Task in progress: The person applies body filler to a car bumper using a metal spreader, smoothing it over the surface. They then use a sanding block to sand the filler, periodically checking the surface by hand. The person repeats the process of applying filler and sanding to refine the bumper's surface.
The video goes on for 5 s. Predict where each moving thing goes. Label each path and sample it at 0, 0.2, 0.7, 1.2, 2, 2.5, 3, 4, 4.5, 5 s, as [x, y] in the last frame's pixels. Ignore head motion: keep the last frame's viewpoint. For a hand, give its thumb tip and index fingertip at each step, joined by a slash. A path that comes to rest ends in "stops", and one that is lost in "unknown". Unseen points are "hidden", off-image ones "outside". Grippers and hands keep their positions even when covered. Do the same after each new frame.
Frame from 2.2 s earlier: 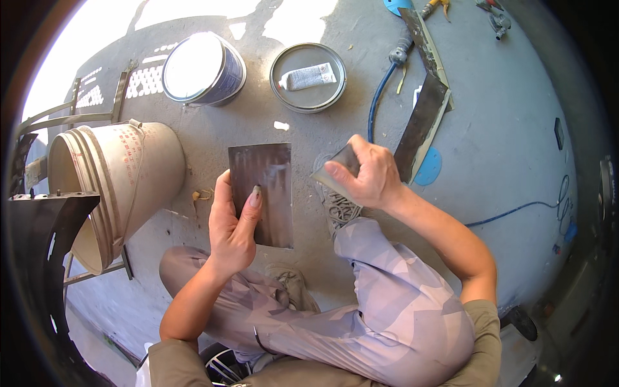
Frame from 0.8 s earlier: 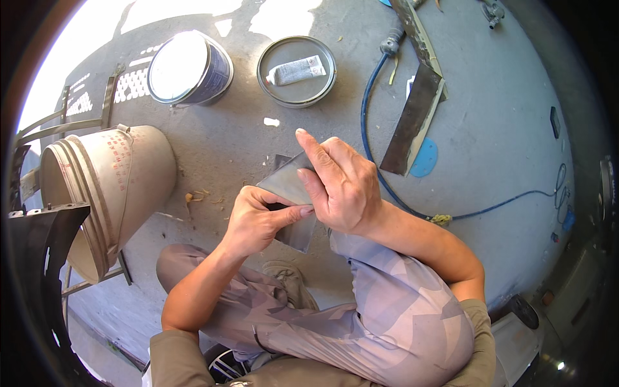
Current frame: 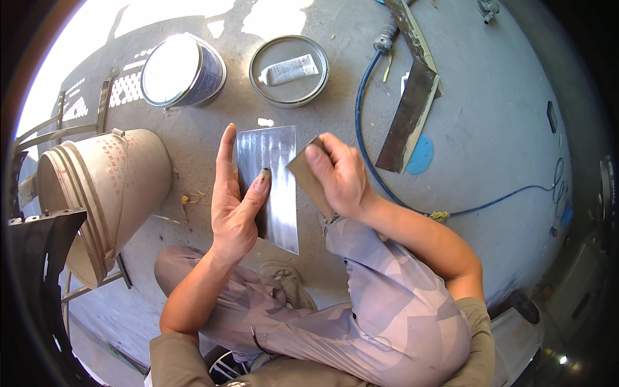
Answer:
rectangular steel mixing plate: [269, 184] [270, 184] [191, 133] [242, 43] [284, 41] [278, 38] [262, 32] [214, 127] [213, 125] [220, 120]
angled metal spreader: [309, 178] [335, 151] [313, 131] [350, 64] [360, 90] [333, 100] [337, 95] [282, 85] [275, 83] [280, 81]
white hardener tube: [289, 70] [289, 70] [289, 70] [342, 22] [349, 55] stops
round metal can lid: [288, 70] [288, 70] [288, 70] [288, 70] [297, 72] [292, 74] [287, 73] [247, 124] [247, 123] [258, 137]
left hand: [260, 177]/[234, 133] [263, 179]/[237, 130] [178, 130]/[170, 103] [268, 82]/[240, 44] [314, 94]/[284, 47] [304, 110]/[275, 44] [307, 100]/[272, 41] [280, 123]/[216, 120] [280, 123]/[216, 118] [290, 142]/[228, 120]
right hand: [296, 143]/[310, 150] [332, 136]/[356, 143] [317, 125]/[318, 121] [339, 36]/[355, 34] [364, 64]/[352, 75] [329, 80]/[329, 87] [333, 79]/[339, 78] [298, 83]/[294, 78] [288, 81]/[292, 78] [295, 73]/[302, 70]

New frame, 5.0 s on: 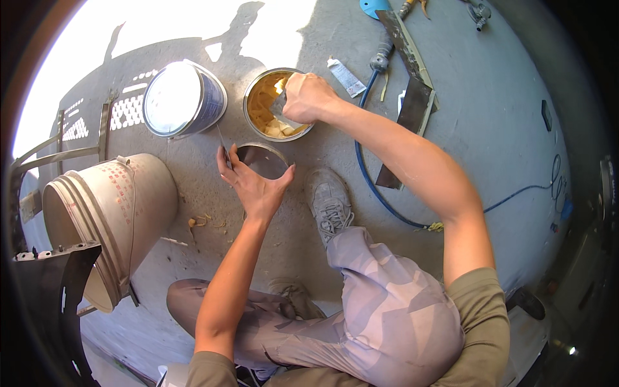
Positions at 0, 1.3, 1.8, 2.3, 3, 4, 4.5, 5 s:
rectangular steel mixing plate: [223, 147] [275, 70] [281, 114] [293, 193] [228, 165] [258, 200] [261, 196] [274, 191]
angled metal spreader: [280, 106] [390, 104] [366, 130] [321, 206] [346, 166] [249, 127] [252, 123] [262, 119]
white hardener tube: [346, 77] [346, 77] [346, 77] [346, 77] [346, 77] [337, 68] [378, 98] [348, 166]
round metal can lid: [261, 163] [292, 102] [284, 101] stops
left hand: [292, 167]/[232, 147] [301, 125]/[283, 71] [261, 114]/[239, 69] [270, 183]/[279, 148] [197, 172]/[188, 128] [231, 195]/[238, 165] [238, 188]/[246, 160] [249, 180]/[259, 155]
right hand: [295, 99]/[301, 93] [398, 108]/[398, 92] [381, 140]/[371, 129] [342, 219]/[317, 219] [350, 194]/[337, 157] [334, 74]/[341, 60] [373, 84]/[358, 84] [341, 170]/[351, 170]

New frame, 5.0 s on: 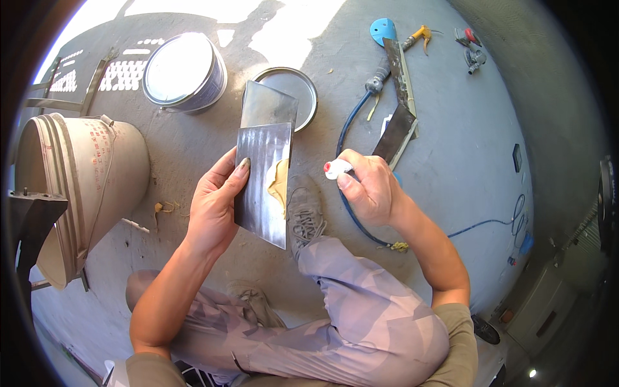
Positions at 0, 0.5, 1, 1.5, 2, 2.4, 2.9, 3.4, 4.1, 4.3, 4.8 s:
rectangular steel mixing plate: [263, 182] [269, 186] [268, 184] [270, 179] [261, 168] [258, 182] [267, 186] [242, 162] [222, 219] [69, 251] hidden
angled metal spreader: [268, 108] [264, 106] [263, 105] [263, 101] [252, 94] [272, 104] [346, 138] [302, 205] [333, 156] [253, 211] hidden
white hardener tube: [339, 169] [320, 189] [313, 189] [313, 193] [313, 210] [329, 79] [319, 88] stops
left hand: [241, 165]/[254, 143] [245, 171]/[252, 144] [244, 169]/[251, 141] [246, 166]/[251, 138] [233, 156]/[242, 131] [233, 164]/[253, 139] [247, 160]/[259, 145] [230, 150]/[238, 132] [168, 230]/[186, 177] [47, 269]/[46, 200] unknown
right hand: [334, 172]/[340, 175] [309, 190]/[324, 188] [302, 193]/[321, 192] [303, 196]/[325, 197] [311, 207]/[329, 198] [329, 79]/[339, 68] [349, 122]/[336, 112] [302, 206]/[299, 177] [331, 181]/[311, 152] [260, 205]/[231, 164] unknown

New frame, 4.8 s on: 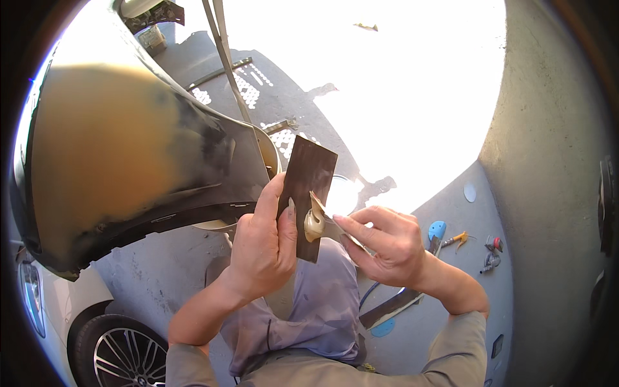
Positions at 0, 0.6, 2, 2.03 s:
rectangular steel mixing plate: [308, 196] [252, 146] [229, 156] [236, 158]
angled metal spreader: [331, 218] [311, 198] [292, 213] [296, 187]
left hand: [286, 206]/[283, 172] [242, 171]/[227, 136] [216, 182]/[208, 143] [219, 184]/[211, 145]
right hand: [353, 242]/[339, 223] [347, 200]/[322, 187] [334, 192]/[302, 179] [338, 184]/[308, 167]

